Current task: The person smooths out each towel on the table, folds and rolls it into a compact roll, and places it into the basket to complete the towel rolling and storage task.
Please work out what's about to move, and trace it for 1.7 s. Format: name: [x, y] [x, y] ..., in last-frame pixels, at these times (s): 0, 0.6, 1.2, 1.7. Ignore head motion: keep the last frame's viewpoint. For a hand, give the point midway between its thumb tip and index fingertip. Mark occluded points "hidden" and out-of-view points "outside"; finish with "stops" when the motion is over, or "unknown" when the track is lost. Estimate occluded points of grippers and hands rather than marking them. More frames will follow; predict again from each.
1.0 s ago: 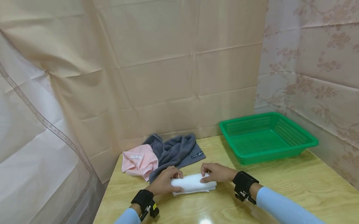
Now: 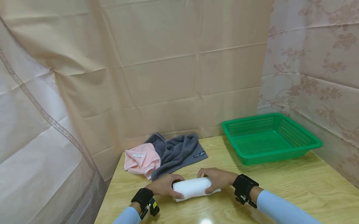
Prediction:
white towel: [194, 188] [197, 184] [209, 165] [236, 148]
left hand: [185, 189] [188, 185] [187, 161] [220, 157]
right hand: [202, 186] [205, 185] [219, 165] [242, 151]

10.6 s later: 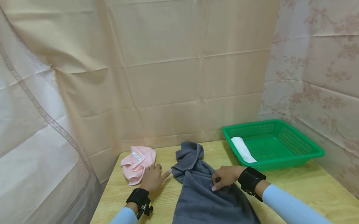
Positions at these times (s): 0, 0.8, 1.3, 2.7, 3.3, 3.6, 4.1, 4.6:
dark gray towel: hidden [204, 191] [205, 189] [199, 187] [197, 187] stops
left hand: [167, 170] [179, 170] [161, 166] [180, 181] [171, 182] [173, 171] [173, 166] [171, 162]

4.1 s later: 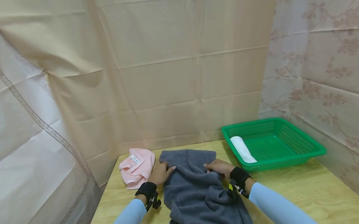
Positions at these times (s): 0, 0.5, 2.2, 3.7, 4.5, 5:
dark gray towel: [197, 189] [197, 186] [200, 197] [197, 189] stops
left hand: [172, 168] [170, 164] [172, 179] [173, 169] [171, 172] [165, 176]
right hand: [206, 170] [206, 160] outside [223, 183] [213, 172] [215, 165]

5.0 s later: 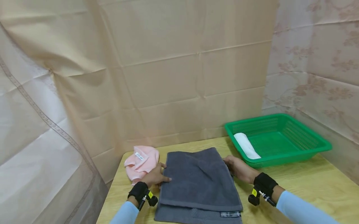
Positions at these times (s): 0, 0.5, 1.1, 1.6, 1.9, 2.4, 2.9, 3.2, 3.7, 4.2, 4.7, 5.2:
dark gray towel: [199, 185] [196, 184] [194, 184] [195, 186] [194, 185] [196, 185] [196, 193] [197, 194] [197, 185] [197, 189] [196, 188] [198, 186]
left hand: [169, 173] [167, 174] [169, 185] [168, 203] [168, 204] [166, 196] [166, 213] [162, 209] [165, 203] [171, 199] [164, 165] [176, 159]
right hand: [219, 162] [215, 159] [216, 169] [221, 181] [224, 182] [229, 183] [234, 221] [232, 219] [231, 195] [226, 186] [214, 160] [206, 153]

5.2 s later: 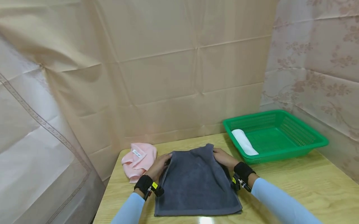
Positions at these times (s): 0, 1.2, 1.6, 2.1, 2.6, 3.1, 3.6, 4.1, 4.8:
dark gray towel: [196, 183] [194, 177] [192, 177] [195, 179] [198, 180] [199, 183] [198, 185] [199, 186] [200, 188]
left hand: [174, 156] [166, 164] [170, 174] [168, 173] [169, 176] [167, 171] [162, 173] stops
right hand: [205, 150] [211, 154] [207, 192] [212, 207] [191, 218] outside [193, 217] [226, 180] [240, 198]

